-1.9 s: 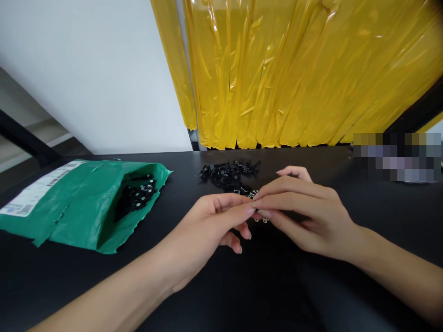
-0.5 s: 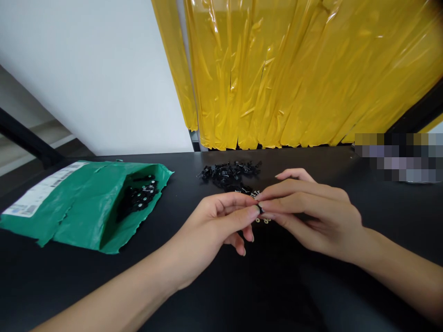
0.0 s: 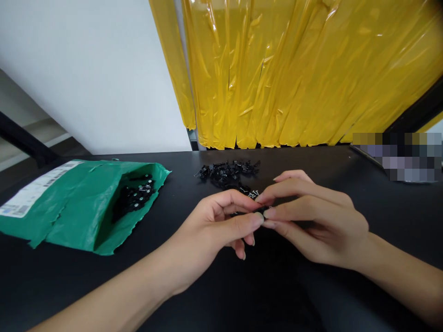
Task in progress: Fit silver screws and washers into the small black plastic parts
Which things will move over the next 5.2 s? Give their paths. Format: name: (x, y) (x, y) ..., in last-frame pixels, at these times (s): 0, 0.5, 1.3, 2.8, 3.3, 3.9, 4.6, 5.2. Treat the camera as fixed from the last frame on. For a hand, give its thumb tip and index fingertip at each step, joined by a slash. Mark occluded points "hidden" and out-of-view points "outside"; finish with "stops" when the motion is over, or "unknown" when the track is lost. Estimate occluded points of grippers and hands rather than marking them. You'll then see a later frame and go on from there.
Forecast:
small black plastic part: (263, 214) (263, 212) (263, 211) (255, 201) (253, 200) (252, 196) stops
left hand: (273, 218)/(261, 216) (268, 215)/(259, 218) (264, 209)/(264, 219) (258, 196)/(253, 203) (252, 192)/(253, 210) (252, 188)/(251, 198) (254, 189)/(251, 196) (252, 191)/(252, 204)
right hand: (268, 220)/(269, 225) (266, 220)/(268, 227) (263, 222)/(265, 219) (257, 212)/(253, 193) (255, 213)/(250, 194) (257, 208)/(246, 186) (255, 208)/(249, 195) (256, 209)/(250, 200)

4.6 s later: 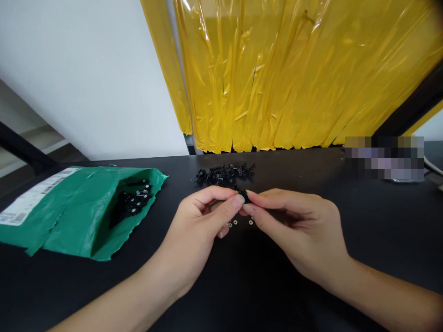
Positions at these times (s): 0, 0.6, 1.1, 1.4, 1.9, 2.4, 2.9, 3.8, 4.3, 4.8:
left hand: (246, 193)/(244, 200) (244, 195)/(245, 207) (242, 189)/(245, 204) (249, 202)/(245, 199) (242, 195)/(249, 216) (239, 187)/(244, 190) (244, 196)/(249, 210) (241, 191)/(244, 212) (246, 199)/(245, 189) (246, 228)/(266, 218)
right hand: (248, 211)/(241, 199) (249, 213)/(242, 204) (248, 215)/(244, 203) (250, 212)/(246, 204) (248, 215)/(243, 211) (250, 213)/(246, 205) (248, 215)/(244, 220) (248, 214)/(242, 207) (252, 208)/(244, 205) (253, 226)/(239, 227)

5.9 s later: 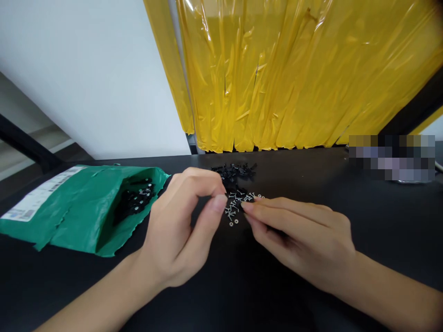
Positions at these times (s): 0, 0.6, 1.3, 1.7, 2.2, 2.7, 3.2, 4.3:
small black plastic part: hidden (247, 205) (245, 208) (244, 208) (246, 208) (246, 207) (258, 193) hidden
left hand: (215, 201)/(226, 204) (209, 175)/(202, 150) (241, 206)/(243, 181) (242, 211)/(242, 204) (242, 213)/(238, 212) (234, 216)/(237, 222) (229, 184)/(236, 192) (235, 185)/(261, 208)
right hand: (256, 216)/(244, 216) (255, 219)/(241, 217) (251, 208)/(249, 181) (249, 215)/(248, 185) (254, 218)/(252, 189) (254, 219)/(250, 207) (255, 202)/(255, 198) (259, 206)/(249, 212)

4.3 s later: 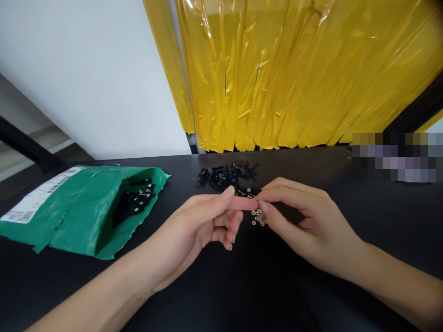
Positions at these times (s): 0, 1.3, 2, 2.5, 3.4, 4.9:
small black plastic part: hidden (242, 194) (170, 158) (129, 192) hidden hidden
left hand: (237, 186)/(265, 209) (245, 199)/(246, 179) (166, 167)/(163, 167) (136, 195)/(140, 191) (213, 175)/(207, 178) (239, 205)/(243, 195)
right hand: (262, 208)/(252, 213) (257, 204)/(245, 201) (272, 181)/(272, 191) (267, 176)/(267, 193) (261, 183)/(267, 185) (255, 199)/(258, 205)

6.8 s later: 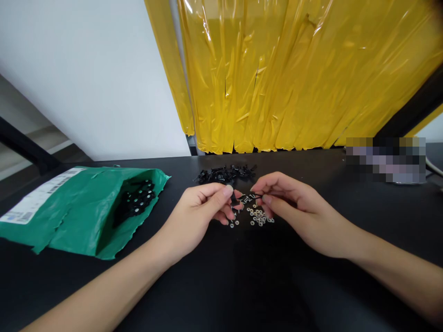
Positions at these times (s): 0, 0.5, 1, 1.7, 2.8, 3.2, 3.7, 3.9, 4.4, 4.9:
small black plastic part: (230, 192) (219, 185) (241, 201) (245, 208) (243, 209) (242, 211) (244, 209) (244, 208) (245, 214) (241, 207)
left hand: (237, 186)/(242, 200) (226, 181)/(223, 177) (246, 207)/(243, 201) (249, 220)/(260, 209) (237, 214)/(251, 211) (235, 215)/(247, 214) (239, 215)/(247, 211) (239, 215)/(247, 212) (240, 218)/(249, 218) (244, 210)/(251, 204)
right hand: (263, 198)/(253, 196) (263, 190)/(258, 202) (257, 198)/(250, 201) (252, 212)/(247, 209) (251, 216)/(245, 207) (252, 213)/(243, 209) (253, 211)/(242, 213) (255, 211)/(241, 212) (251, 214)/(253, 226) (253, 210)/(258, 227)

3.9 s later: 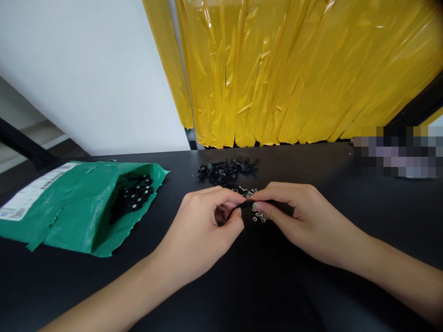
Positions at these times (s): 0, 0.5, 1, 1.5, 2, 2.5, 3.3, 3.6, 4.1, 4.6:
small black plastic part: (246, 204) (247, 209) (242, 203) (247, 194) (252, 198) (245, 206) (247, 213) (241, 208) (248, 223) (248, 196)
left hand: (240, 211)/(249, 207) (242, 214)/(251, 214) (246, 206)/(253, 199) (243, 185)/(256, 195) (253, 196)/(253, 201) (263, 217)/(246, 208) (261, 227)/(250, 214) (257, 213)/(243, 212) (264, 237)/(240, 234) (261, 204)/(260, 203)
right hand: (257, 206)/(243, 207) (254, 209)/(255, 222) (255, 205)/(261, 223) (255, 198)/(264, 223) (255, 201)/(260, 225) (257, 211)/(249, 222) (263, 217)/(251, 218) (263, 216)/(248, 212) (259, 228)/(253, 231) (255, 208)/(253, 227)

